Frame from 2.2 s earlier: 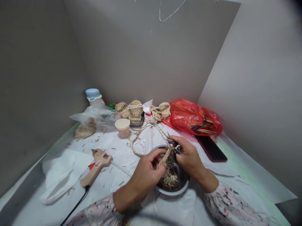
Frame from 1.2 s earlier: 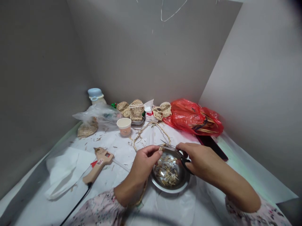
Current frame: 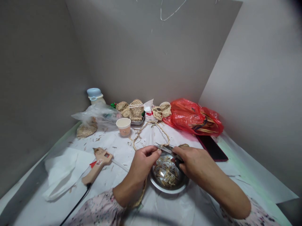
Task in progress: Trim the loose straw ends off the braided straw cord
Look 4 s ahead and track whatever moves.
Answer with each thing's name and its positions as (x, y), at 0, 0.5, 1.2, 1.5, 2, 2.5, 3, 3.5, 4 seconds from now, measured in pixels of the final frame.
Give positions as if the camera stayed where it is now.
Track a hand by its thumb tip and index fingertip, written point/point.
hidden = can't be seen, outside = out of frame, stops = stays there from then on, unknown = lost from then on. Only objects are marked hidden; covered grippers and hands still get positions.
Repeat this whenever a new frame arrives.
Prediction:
black-handled scissors: (171, 152) (175, 147) (177, 143) (173, 150) (173, 150) (176, 151) (175, 150) stops
left hand: (163, 152)/(162, 157) (162, 151)/(163, 153) (162, 149)/(164, 155) (157, 147)/(159, 145) (159, 150)/(161, 149) (156, 147)/(159, 145) (158, 148)/(161, 155) stops
right hand: (185, 163)/(176, 158) (179, 158)/(177, 152) (176, 153)/(171, 134) (187, 159)/(175, 150) (177, 160)/(174, 157) (191, 161)/(180, 156) (187, 154)/(178, 152) (184, 154)/(178, 152) (186, 154)/(180, 155)

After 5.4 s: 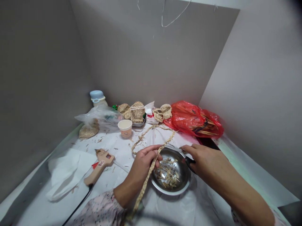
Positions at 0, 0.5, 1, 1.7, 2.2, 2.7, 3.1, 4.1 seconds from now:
braided straw cord: (160, 149) (160, 149) (161, 150) (162, 149) (162, 148) (162, 149) (162, 148) (168, 152)
black-handled scissors: (181, 153) (180, 153) (180, 154) (179, 154) (177, 155) (178, 156) (178, 156) (185, 137)
left hand: (159, 152)/(163, 147) (159, 152)/(163, 148) (159, 153)/(164, 148) (162, 151)/(164, 151) (162, 149)/(163, 151) (162, 150)/(163, 152) (162, 149)/(164, 152) (168, 158)/(171, 160)
right hand: (193, 161)/(185, 156) (194, 163)/(185, 158) (192, 165)/(185, 161) (194, 165)/(186, 162) (193, 167)/(184, 162) (193, 166)/(184, 163) (193, 166)/(184, 163) (172, 144)/(177, 139)

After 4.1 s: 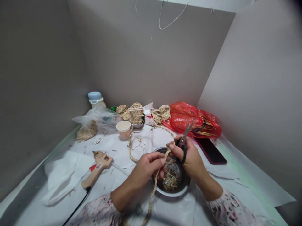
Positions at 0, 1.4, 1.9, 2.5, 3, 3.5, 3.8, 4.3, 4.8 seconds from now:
braided straw cord: (167, 154) (155, 146) (155, 146) (156, 146) (155, 146) (156, 147) (157, 148) (157, 148) (160, 151)
black-handled scissors: (183, 139) (172, 156) (174, 157) (176, 155) (180, 153) (179, 152) (179, 152) (179, 154) (187, 146)
left hand: (167, 160)/(169, 163) (161, 156)/(161, 156) unknown
right hand: (171, 145)/(175, 141) (186, 163)/(176, 159) (189, 164)/(180, 161) (189, 161)/(182, 161) (191, 158)/(184, 155) (191, 157)/(184, 157) (190, 157)/(184, 157) (191, 158)/(183, 158) (178, 154)/(177, 139)

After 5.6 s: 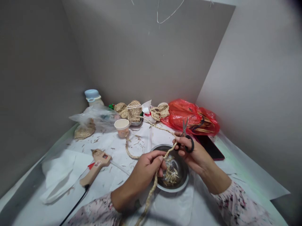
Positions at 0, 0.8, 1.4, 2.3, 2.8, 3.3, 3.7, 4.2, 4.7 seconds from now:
braided straw cord: (168, 154) (162, 150) (163, 151) (164, 151) (164, 152) (163, 152) (162, 151) (158, 148) (158, 149)
black-handled scissors: (184, 136) (183, 144) (179, 141) (179, 141) (174, 144) (174, 144) (179, 142) (185, 163) (180, 161)
left hand: (164, 157)/(169, 155) (163, 155)/(164, 156) (162, 157)/(163, 159) (162, 155)/(162, 157) (163, 156)/(163, 156) (162, 155)/(165, 156) (160, 154)/(164, 155) (157, 149)/(159, 149) (158, 150)/(160, 149)
right hand: (177, 139)/(177, 135) (173, 147)/(174, 138) (172, 145)/(173, 139) (171, 150)/(172, 142) (171, 154)/(168, 146) (170, 153)/(168, 144) (171, 151)/(172, 142) (187, 171)/(186, 165) (183, 171)/(180, 165)

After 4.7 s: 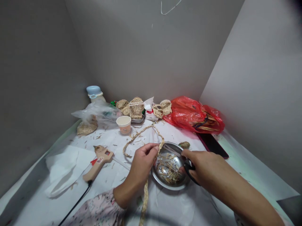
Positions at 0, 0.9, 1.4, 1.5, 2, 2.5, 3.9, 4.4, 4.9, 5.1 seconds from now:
braided straw cord: (161, 146) (162, 147) (163, 147) (162, 146) (159, 145) (160, 146) (170, 152) (167, 150) stops
black-handled scissors: (183, 159) (181, 156) (186, 155) (188, 152) (183, 153) (182, 153) (182, 137) (179, 138) (173, 142) (174, 141)
left hand: (161, 147)/(163, 146) (162, 148)/(163, 148) (162, 149)/(164, 149) (161, 149)/(163, 147) (158, 147)/(162, 144) (160, 148)/(163, 145) (167, 157)/(173, 153) (168, 156)/(170, 155) stops
right hand: (187, 169)/(184, 162) (195, 165)/(186, 163) (193, 162)/(188, 158) (193, 161)/(189, 154) (192, 162)/(185, 155) (191, 162)/(186, 157) (174, 140)/(173, 138) (169, 145)/(171, 140) (171, 153)/(169, 145) (174, 152)/(171, 144)

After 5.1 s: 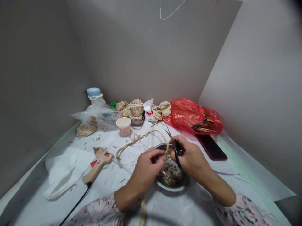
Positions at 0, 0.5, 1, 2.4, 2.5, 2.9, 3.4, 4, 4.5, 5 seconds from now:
braided straw cord: (167, 151) (165, 151) (166, 150) (162, 147) (162, 147) (163, 149) (164, 149) (165, 149) (166, 148) (162, 147)
black-handled scissors: (174, 143) (169, 153) (181, 140) (181, 156) (181, 156) stops
left hand: (166, 158)/(170, 155) (166, 158)/(170, 158) (166, 155)/(169, 151) (163, 151)/(164, 148) (163, 151)/(163, 148) (164, 154)/(166, 149) (163, 154)/(166, 149) (163, 156)/(167, 149) (163, 155)/(167, 149) (163, 151)/(164, 145)
right hand: (174, 153)/(171, 145) (177, 157)/(167, 152) (175, 146)/(174, 140) (188, 163)/(184, 160) (189, 163)/(185, 160) (192, 165)/(186, 155) (191, 163)/(185, 155) (196, 165)/(186, 156) (195, 165)/(188, 161) (191, 164)/(185, 155)

